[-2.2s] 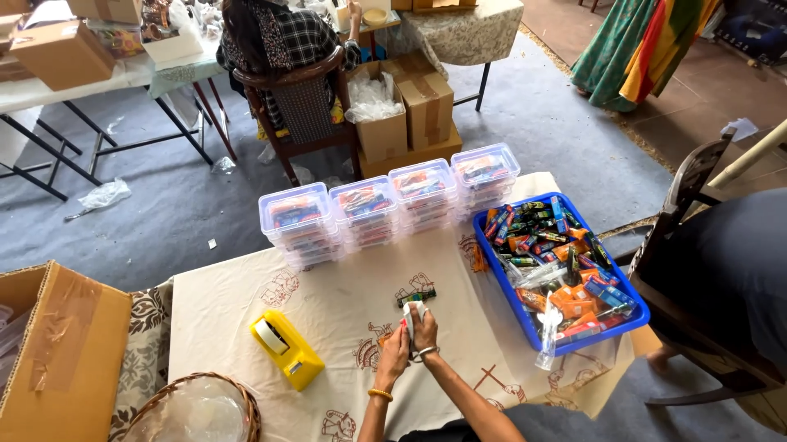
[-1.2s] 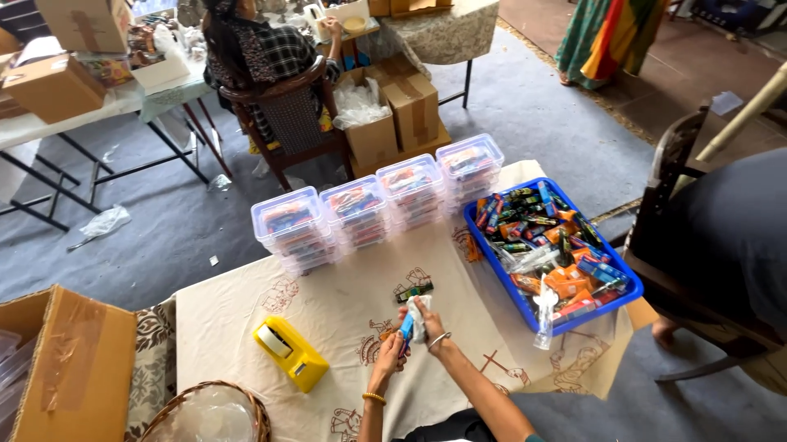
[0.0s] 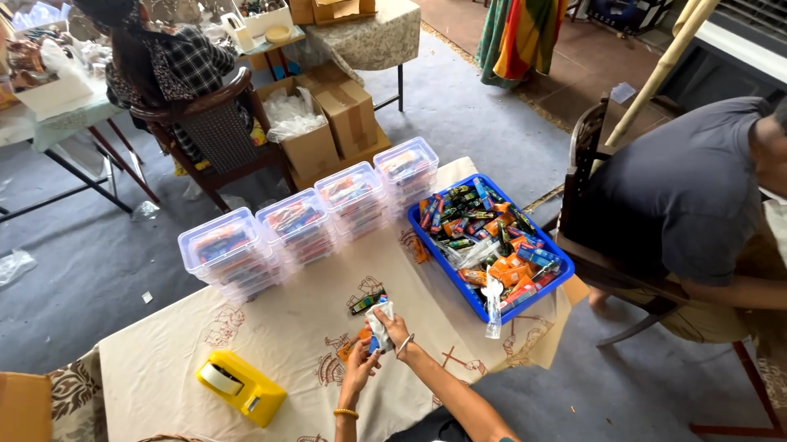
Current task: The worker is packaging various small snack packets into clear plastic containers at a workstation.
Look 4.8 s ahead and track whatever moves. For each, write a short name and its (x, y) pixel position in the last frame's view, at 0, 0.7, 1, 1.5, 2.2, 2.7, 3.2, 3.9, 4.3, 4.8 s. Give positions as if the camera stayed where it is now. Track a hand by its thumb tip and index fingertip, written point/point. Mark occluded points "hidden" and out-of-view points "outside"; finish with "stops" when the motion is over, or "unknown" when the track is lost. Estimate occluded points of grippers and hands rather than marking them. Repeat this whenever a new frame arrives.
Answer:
small blue and red box: (376, 334) (366, 343) (359, 312) (400, 295) (399, 284) stops
black and green packet: (366, 302) (366, 302) (366, 302) (366, 302) (378, 329) (387, 348) (394, 344) (370, 341) (372, 326) (346, 336)
white wiping cloth: (381, 323) (372, 325) (362, 333) (414, 295) (373, 327) (386, 325) (392, 312) (387, 315) (377, 322) (362, 325)
left hand: (379, 348)/(375, 336) (369, 354)/(364, 343) (365, 354)/(360, 344) (379, 360)/(370, 350) (340, 401)/(331, 394) (398, 364)/(395, 355) (393, 350)/(401, 360) (362, 345)/(368, 352) (368, 338)/(365, 333) (351, 352)/(345, 338)
right hand: (376, 307)/(370, 312) (363, 315)/(361, 321) (354, 324)/(349, 333) (404, 290)/(417, 296) (374, 331)/(371, 315) (387, 317)/(386, 337) (386, 312)/(382, 322) (378, 323)/(379, 325) (365, 320)/(365, 332) (355, 329)/(363, 316)

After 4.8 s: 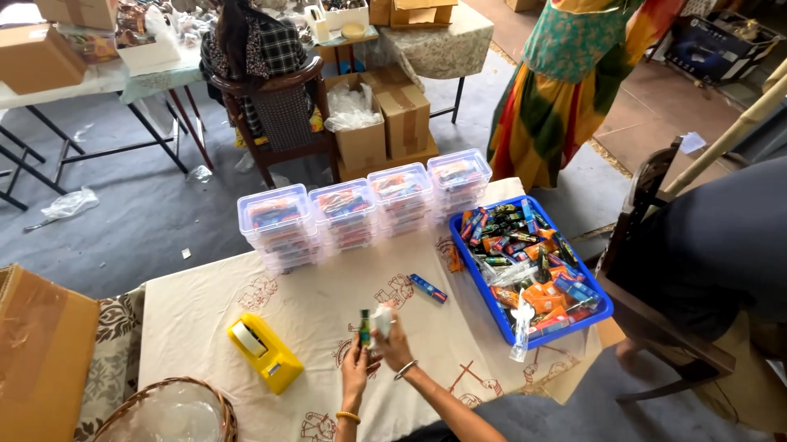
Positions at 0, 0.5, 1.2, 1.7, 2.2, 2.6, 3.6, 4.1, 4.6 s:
black and green packet: (365, 330) (365, 348) (366, 342) (363, 339) (371, 334) (405, 299) (421, 303) stops
orange packet: (367, 340) (367, 340) (367, 340) (367, 340) (367, 340) (367, 341) (359, 341) (366, 357) (348, 345)
white wiping cloth: (382, 322) (371, 313) (378, 317) (378, 321) (385, 315) (415, 308) (377, 341) (376, 332) (367, 324)
left hand: (367, 347)/(362, 333) (370, 352)/(375, 344) (375, 344)/(375, 334) (374, 347)/(372, 338) (385, 341)/(386, 340) (386, 351)/(384, 352) (364, 351)/(355, 338) (364, 348)/(367, 346) (364, 343)/(365, 333)
right hand: (375, 325)/(385, 314) (375, 303)/(363, 314) (370, 321)/(366, 326) (369, 319)/(365, 322) (377, 315)/(373, 322) (409, 315)/(417, 316) (379, 350)/(383, 330) (370, 341)/(379, 332) (359, 336)/(369, 310)

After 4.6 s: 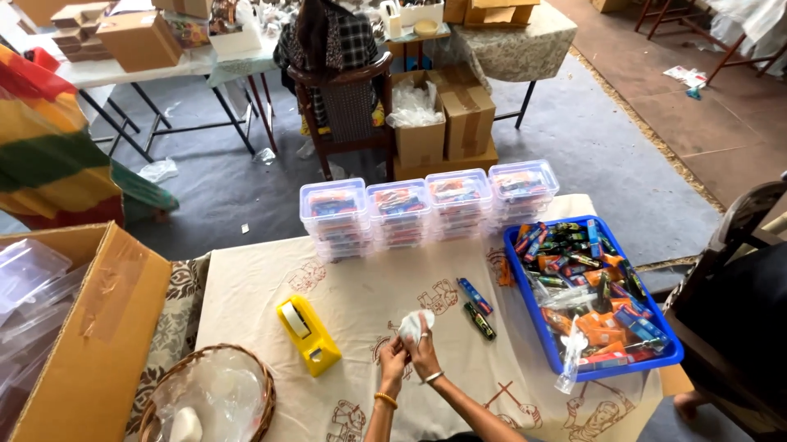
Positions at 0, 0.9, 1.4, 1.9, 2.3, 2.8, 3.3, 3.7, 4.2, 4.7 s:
orange packet: (401, 344) (408, 323) (417, 330) (415, 331) (419, 327) (427, 327) (415, 322) (405, 330) (417, 322) (449, 334)
white wiping cloth: (416, 325) (415, 315) (422, 314) (423, 311) (422, 313) (430, 319) (418, 317) (411, 323) (423, 328) (447, 329)
left hand: (408, 342)/(410, 333) (404, 338)/(402, 332) (415, 341)/(414, 338) (411, 338)/(410, 333) (412, 334)/(411, 329) (420, 339)/(419, 335) (414, 334)/(413, 333) (406, 344)/(403, 343) (419, 342)/(413, 341) (456, 363)/(451, 356)
right hand: (406, 335)/(419, 312) (414, 315)/(404, 313) (424, 310)/(417, 313) (424, 304)/(414, 314) (420, 313)/(413, 317) (428, 315)/(422, 319) (415, 309)/(409, 314) (407, 318)/(401, 324) (416, 324)/(413, 325) (442, 323)/(452, 333)

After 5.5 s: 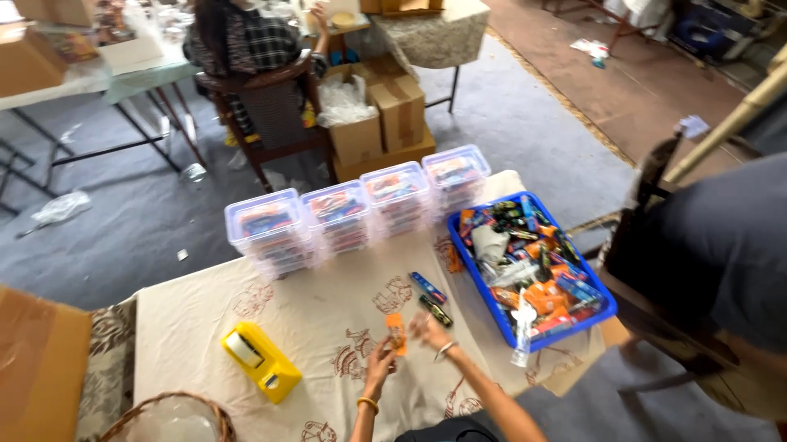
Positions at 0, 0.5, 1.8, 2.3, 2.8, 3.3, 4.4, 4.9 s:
clear plastic bag: hidden hidden outside (361, 333) (376, 317) (377, 325) (358, 324) (386, 323)
left hand: (395, 351)/(390, 334) (309, 386)/(301, 374) outside (355, 350)/(361, 346) (350, 319)/(353, 312) (357, 314)/(345, 302) (318, 338)/(311, 335) (397, 329)/(377, 318)
right hand: (417, 317)/(414, 312) (373, 359)/(375, 328) (379, 373)/(382, 357) (383, 328)/(368, 337) (402, 309)/(403, 303) (388, 316)/(390, 307) (389, 317)/(387, 318) (396, 317)/(403, 323)

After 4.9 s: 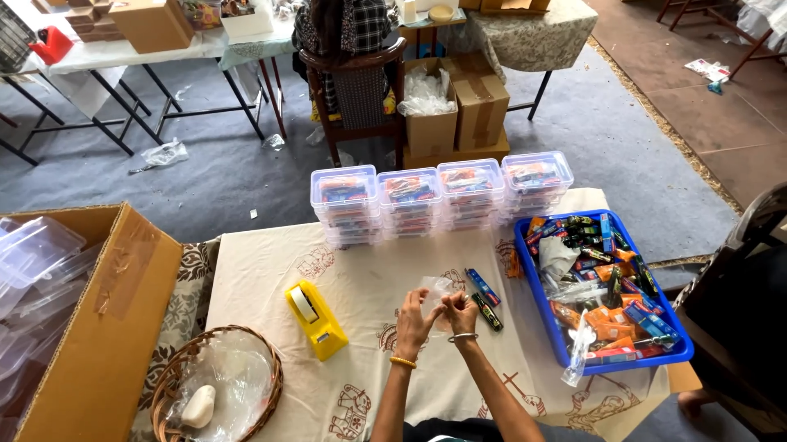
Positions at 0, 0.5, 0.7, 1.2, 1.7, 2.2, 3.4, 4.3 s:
small blue and red box: (482, 287) (482, 287) (482, 287) (482, 287) (482, 287) (482, 287) (482, 277) (453, 317)
clear plastic bag: (433, 298) (422, 298) (412, 289) (414, 281) (429, 277) (419, 295) (377, 316) (394, 314)
left hand: (444, 306)/(426, 291) (422, 294)/(419, 290) (428, 295)/(424, 288) (435, 306)/(438, 293) (446, 313)/(451, 301) (388, 296)/(414, 280) (360, 301)/(368, 294) (369, 304)/(384, 295)
right hand: (443, 296)/(449, 304) (440, 296)/(447, 305) (434, 302)/(444, 301) (434, 303)/(427, 299) (449, 289)/(428, 278) (416, 306)/(417, 282) (484, 287)/(493, 282) (465, 311)/(469, 304)

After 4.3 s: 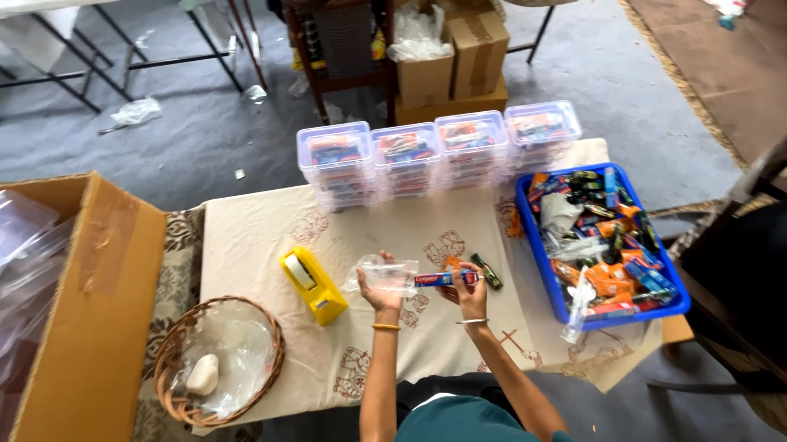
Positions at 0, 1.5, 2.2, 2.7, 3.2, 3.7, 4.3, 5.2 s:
small blue and red box: (444, 279) (399, 269) (368, 263) (379, 255) (386, 252) (389, 252) (396, 252) (353, 290)
black and green packet: (487, 271) (487, 271) (457, 286) (441, 252) (422, 246) (410, 245) (400, 242) (353, 278)
clear plastic bag: (384, 277) (411, 253) (376, 248) (388, 240) (397, 235) (401, 238) (411, 238) (357, 273)
left hand: (358, 269)/(373, 258) (412, 265)/(416, 259) (367, 248)/(376, 242) (379, 243)/(390, 235) (392, 240)/(398, 234) (398, 243)/(399, 236) (406, 245)/(411, 239) (359, 273)/(358, 270)
right hand: (456, 273)/(460, 265) (413, 294)/(413, 277) (457, 272)/(462, 257) (456, 250)/(454, 246) (438, 256)/(447, 244) (431, 258)/(436, 247) (424, 265)/(426, 257) (444, 286)/(444, 274)

